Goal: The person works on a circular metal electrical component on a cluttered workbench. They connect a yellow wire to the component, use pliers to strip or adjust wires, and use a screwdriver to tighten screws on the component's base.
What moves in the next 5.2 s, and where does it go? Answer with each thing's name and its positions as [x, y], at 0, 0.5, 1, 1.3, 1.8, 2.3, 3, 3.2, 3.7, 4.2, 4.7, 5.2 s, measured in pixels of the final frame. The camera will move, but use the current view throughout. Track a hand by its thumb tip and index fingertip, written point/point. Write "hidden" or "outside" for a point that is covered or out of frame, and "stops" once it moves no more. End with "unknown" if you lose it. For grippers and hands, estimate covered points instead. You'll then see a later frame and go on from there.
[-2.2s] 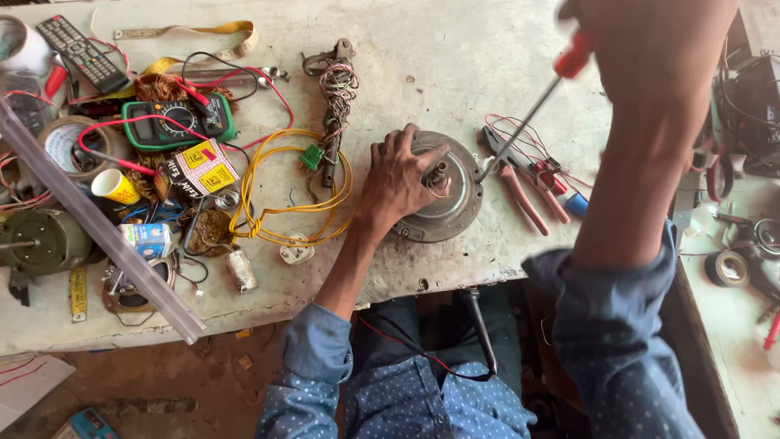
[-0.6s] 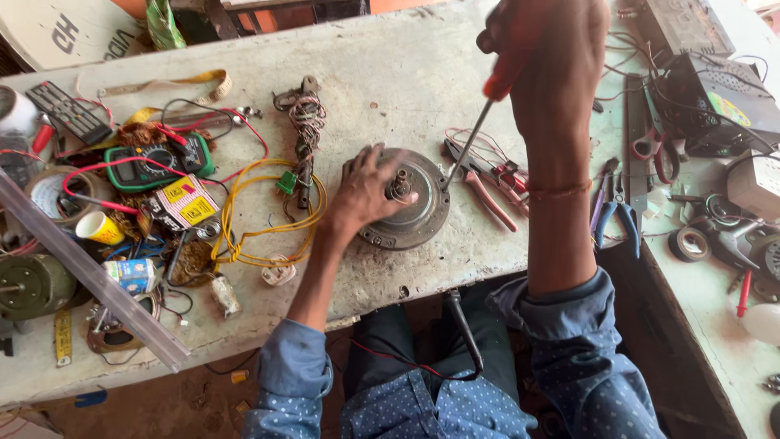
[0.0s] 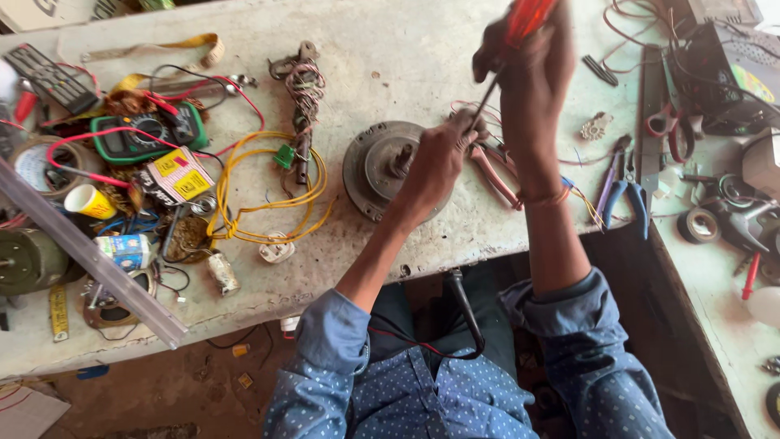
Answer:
long screwdriver with orange-red handle: [500, 71] [499, 62] [516, 73] [515, 85] [573, 79] [583, 95] [540, 122] [523, 145] [573, 131] [617, 141] [629, 146] [634, 151]
left hand: [474, 128]/[486, 119] [466, 163]/[462, 149] [444, 169]/[452, 163] [452, 169]/[456, 164] [478, 170]/[478, 156] [486, 186]/[493, 169] [453, 207]/[460, 195] [453, 205]/[462, 191] [457, 192]/[468, 188] [468, 184]/[462, 179] [468, 189]/[464, 174] [465, 189]/[453, 200]
right hand: [526, 36]/[506, 37] [479, 99]/[476, 84] [487, 116]/[487, 107] [477, 119]/[490, 119] [515, 110]/[521, 113] [550, 119]/[541, 119] [505, 151]/[502, 145] [481, 163]/[492, 159] [530, 154]/[527, 152] [573, 152]/[575, 153] [598, 150]/[597, 152] [590, 162]/[591, 162]

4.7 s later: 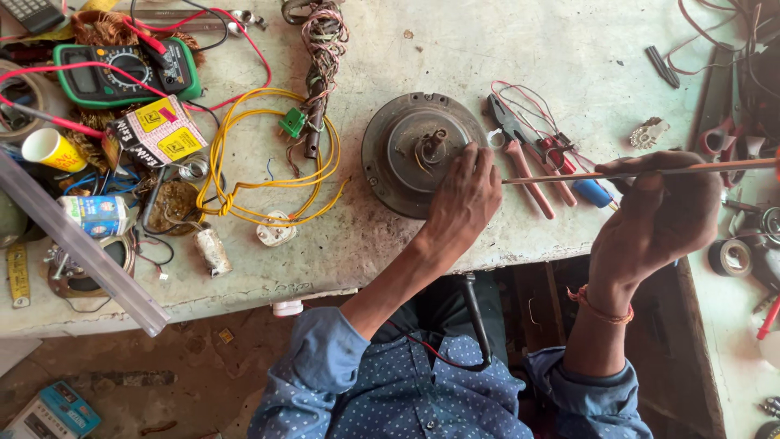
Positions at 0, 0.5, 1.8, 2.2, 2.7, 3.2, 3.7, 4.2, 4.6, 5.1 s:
long screwdriver with orange-red handle: [695, 169] [696, 174] [642, 175] [638, 179] [614, 222] [648, 220] [619, 195] [613, 198] [608, 201] [597, 172]
left hand: [486, 178]/[484, 160] [482, 177]/[467, 187] [284, 156]/[280, 149] [286, 158]/[269, 153] [460, 168]/[462, 112] [461, 132]/[434, 90] [456, 139]/[444, 105] [458, 147]/[449, 111] stops
right hand: [657, 168]/[653, 169] [641, 179]/[641, 178] [587, 189]/[600, 171] [621, 203]/[633, 166] [694, 233]/[635, 193] [763, 221]/[697, 233] [719, 168]/[701, 193] [730, 183]/[689, 188] [720, 182]/[689, 191] [690, 128]/[670, 144]

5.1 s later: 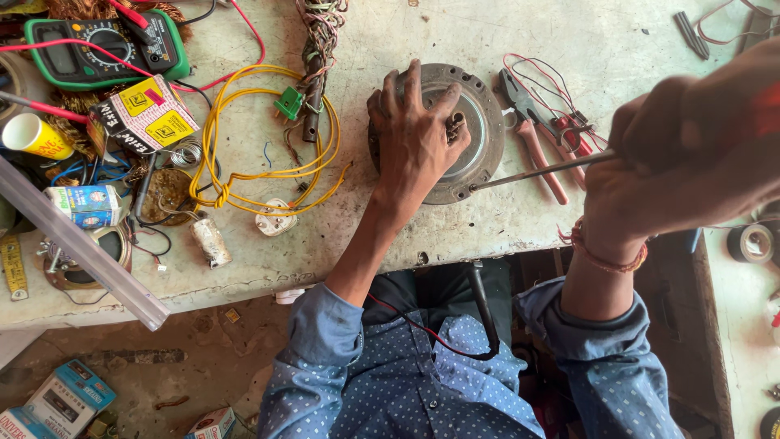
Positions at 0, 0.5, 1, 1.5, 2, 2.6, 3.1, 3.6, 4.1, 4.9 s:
long screwdriver with orange-red handle: [615, 155] [624, 156] [615, 172] [633, 172] [593, 146] [582, 164] [577, 188] [569, 154] [592, 153] [587, 131]
left hand: [463, 128]/[455, 88] [465, 133]/[457, 90] [460, 134]/[452, 88] [461, 135]/[456, 91] [461, 134]/[454, 87] [462, 128]/[457, 86] [465, 137]/[460, 91] [468, 138]/[462, 89] [466, 129]/[460, 86] [480, 188]/[481, 166]
right hand: [724, 107]/[700, 125] [772, 129]/[690, 134] [714, 167]/[682, 195] [767, 88]/[735, 123] [752, 47]/[692, 81] [709, 137]/[668, 140] [680, 184]/[674, 165] [716, 129]/[650, 131] outside/[687, 116] [561, 147]/[555, 138]

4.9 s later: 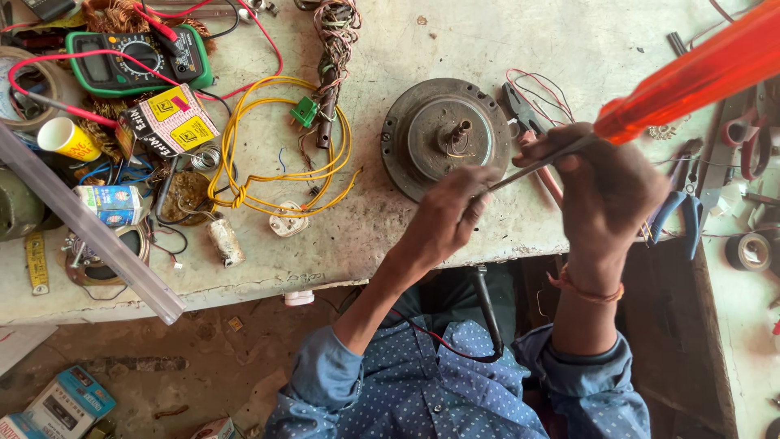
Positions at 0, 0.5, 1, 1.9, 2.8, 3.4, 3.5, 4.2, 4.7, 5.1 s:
long screwdriver with orange-red handle: [587, 139] [585, 139] [596, 145] [690, 141] [689, 145] [662, 147] [653, 150] [617, 204] [626, 170] [604, 173]
left hand: [485, 196]/[486, 175] [490, 206]/[473, 184] [465, 208]/[473, 191] [476, 195]/[468, 190] [477, 188]/[460, 188] [305, 154]/[305, 144] [314, 156]/[311, 143] [475, 154]/[469, 87] [473, 129]/[454, 74] [477, 131]/[455, 77]
right hand: [563, 154]/[557, 145] [544, 162]/[545, 150] [525, 177]/[541, 164] [621, 158]/[636, 140] [647, 155]/[660, 140] [616, 161]/[627, 145] [609, 165]/[621, 147] [744, 168]/[671, 167] [744, 157]/[684, 165] [687, 143]/[666, 146]

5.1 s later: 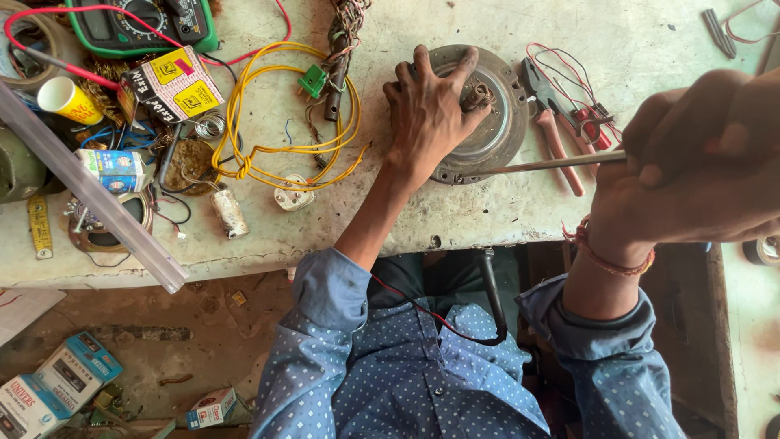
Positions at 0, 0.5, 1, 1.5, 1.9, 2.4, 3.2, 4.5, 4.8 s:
long screwdriver with orange-red handle: [624, 156] [574, 180] [578, 174] [559, 170] [562, 175] [589, 160] [644, 142] [591, 136] [580, 151]
left hand: [490, 111]/[471, 52] [490, 114]/[471, 52] [489, 118]/[468, 54] [482, 125]/[472, 59] [483, 108]/[475, 48] [485, 102]/[468, 46] [466, 121]/[452, 72] [464, 182]/[460, 153] [453, 175]/[462, 159]
right hand: [718, 125]/[693, 129] [636, 171]/[655, 186] [587, 181]/[637, 218] [702, 172]/[633, 193] outside/[677, 199] outside/[657, 173] [779, 40]/[650, 39] [503, 149]/[521, 126] [521, 156]/[518, 136]

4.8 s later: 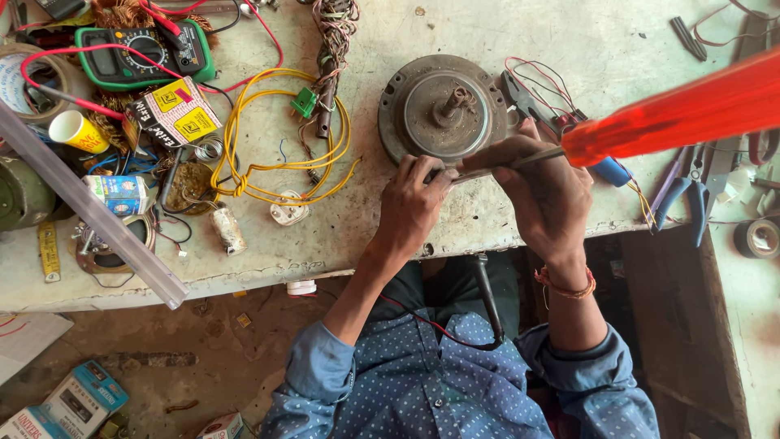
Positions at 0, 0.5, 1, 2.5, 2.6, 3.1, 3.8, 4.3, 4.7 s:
round metal fan motor: [442, 118] [442, 118] [442, 118] [437, 111] [433, 101] [417, 82] [392, 92] [414, 93] [433, 87]
long screwdriver with orange-red handle: [555, 152] [628, 74] [519, 105] stops
small white plastic connector with wire loop: [513, 115] [513, 115] [513, 115] [513, 115] [501, 116] [456, 121] [493, 100] [503, 92] [503, 92]
left hand: [446, 186]/[454, 170] [454, 167]/[450, 152] [287, 135]/[283, 130] [448, 181]/[390, 79] [462, 168]/[405, 61] [448, 119]/outside [408, 115]/[346, 23] [436, 113]/[381, 15] [457, 134]/[415, 6]
right hand: [505, 163]/[500, 143] [590, 107]/[589, 95] [521, 140]/[530, 118] [450, 189]/[472, 108] [456, 181]/[474, 103] [456, 159]/[468, 111] [469, 131]/[465, 104] [475, 132]/[472, 105] [546, 135]/[557, 116]

